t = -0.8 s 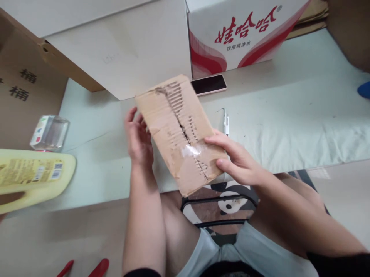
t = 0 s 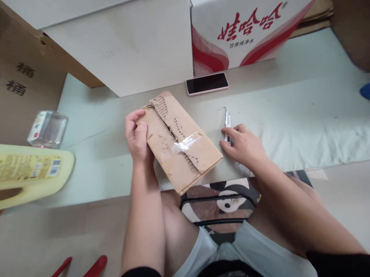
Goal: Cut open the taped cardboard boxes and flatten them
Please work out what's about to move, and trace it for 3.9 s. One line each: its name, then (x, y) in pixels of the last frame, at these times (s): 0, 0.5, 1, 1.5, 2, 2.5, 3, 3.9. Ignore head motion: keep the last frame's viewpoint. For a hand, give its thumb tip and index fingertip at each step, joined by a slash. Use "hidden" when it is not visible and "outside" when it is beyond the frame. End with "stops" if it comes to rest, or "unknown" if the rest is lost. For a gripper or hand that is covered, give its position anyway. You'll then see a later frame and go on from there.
small brown cardboard box: (180, 141) (182, 140) (189, 135) (182, 135) (183, 134) (185, 133) (190, 136) (186, 130)
white utility knife: (227, 125) (242, 123) (253, 169) (237, 168) (238, 173) (238, 174) (244, 146) (249, 124)
left hand: (144, 119)/(142, 115) (144, 119)/(144, 115) (150, 124)/(151, 114) (196, 172)/(206, 148) (193, 168)/(200, 151) (193, 167)/(199, 151) (193, 168)/(199, 151) (181, 158)/(192, 141)
right hand: (221, 139)/(222, 132) (244, 135)/(233, 124) (263, 181)/(222, 149) (223, 171)/(207, 152) (219, 163)/(211, 158) (214, 162)/(209, 158) unknown

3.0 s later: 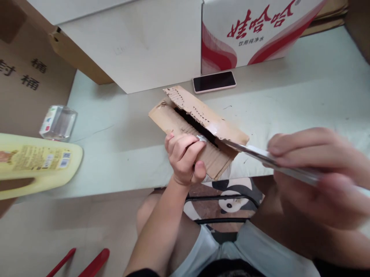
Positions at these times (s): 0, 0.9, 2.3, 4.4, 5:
small brown cardboard box: (198, 131) (191, 126) (179, 116) (178, 121) outside
white utility knife: (245, 144) (243, 126) stops
left hand: (201, 162)/(207, 146) (189, 152)/(200, 137) (127, 142)/(140, 139) (120, 130)/(134, 118) (133, 123)/(140, 125)

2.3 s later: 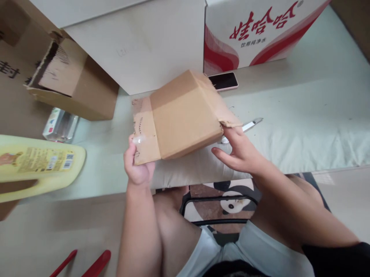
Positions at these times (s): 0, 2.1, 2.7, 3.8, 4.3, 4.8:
small brown cardboard box: (182, 117) (180, 122) outside (332, 39) stops
small brown cardboard box: (75, 83) (75, 83) (75, 83) (75, 83) (85, 91) (182, 154)
left hand: (133, 143)/(144, 140) (125, 131)/(138, 119) (137, 124)/(145, 126) (92, 145)/(96, 149) (77, 156)/(83, 160) (84, 149)/(113, 133)
right hand: (214, 148)/(207, 127) (235, 135)/(234, 140) outside (111, 125)/(105, 123) (86, 112)/(89, 117) (222, 187)/(215, 199)

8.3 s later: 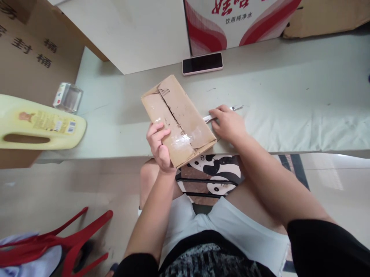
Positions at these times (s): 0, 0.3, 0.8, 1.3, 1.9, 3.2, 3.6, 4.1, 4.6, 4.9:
small brown cardboard box: (178, 122) (180, 121) (183, 118) (184, 119) (184, 117) (185, 116) (183, 115) (173, 108) stops
white utility knife: (220, 115) (252, 82) (274, 93) (253, 110) (249, 123) (261, 124) (263, 107) (244, 107) stops
left hand: (160, 148)/(170, 133) (163, 147)/(172, 133) (171, 146)/(179, 130) (171, 146)/(179, 130) (171, 146)/(179, 129) (176, 147)/(178, 127) (189, 146)/(164, 123) (149, 134)/(130, 130) (142, 131)/(144, 124) (137, 131)/(144, 131)
right hand: (214, 120)/(209, 114) (244, 90)/(240, 87) (250, 111)/(240, 102) (239, 121)/(231, 107) (237, 125)/(233, 119) (254, 124)/(241, 123) (249, 101)/(245, 101) (218, 131)/(212, 116) (200, 138)/(193, 113) (199, 134)/(201, 117)

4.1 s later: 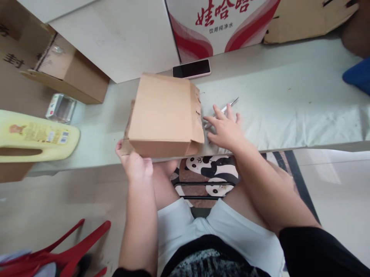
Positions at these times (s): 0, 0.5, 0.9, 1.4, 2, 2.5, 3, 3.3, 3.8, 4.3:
small brown cardboard box: (165, 114) (163, 113) (166, 113) (172, 119) (152, 128) (171, 98) (196, 94) (363, 29) (287, 5) (287, 5)
left hand: (142, 140)/(123, 137) (134, 138)/(136, 131) (130, 138)/(137, 138) (145, 145)/(138, 140) (111, 141)/(127, 137) (113, 100)/(131, 98) (128, 90)/(145, 92) (123, 91)/(140, 94) (118, 88)/(135, 92) (82, 111)/(97, 105)
right hand: (209, 134)/(203, 119) (190, 141)/(183, 117) (189, 138)/(191, 121) (205, 118)/(204, 125) (209, 114)/(205, 108) (216, 96)/(210, 101) (241, 107)/(243, 115) (338, 96)/(359, 104) (276, 48)/(271, 52) (163, 84)/(160, 86)

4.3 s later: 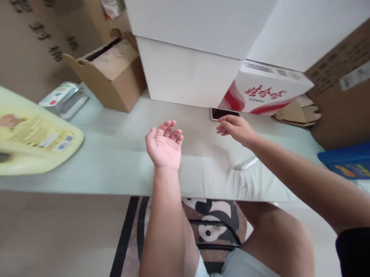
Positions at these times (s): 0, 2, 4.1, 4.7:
small brown cardboard box: (111, 75) (203, 153) (208, 142) (204, 141)
left hand: (152, 127)/(167, 125) (201, 139)/(193, 130) (203, 141)/(196, 142) (216, 143)/(216, 135)
right hand: (220, 123)/(217, 123) (261, 175)/(259, 163) (259, 169)/(256, 157) (246, 162)/(245, 164)

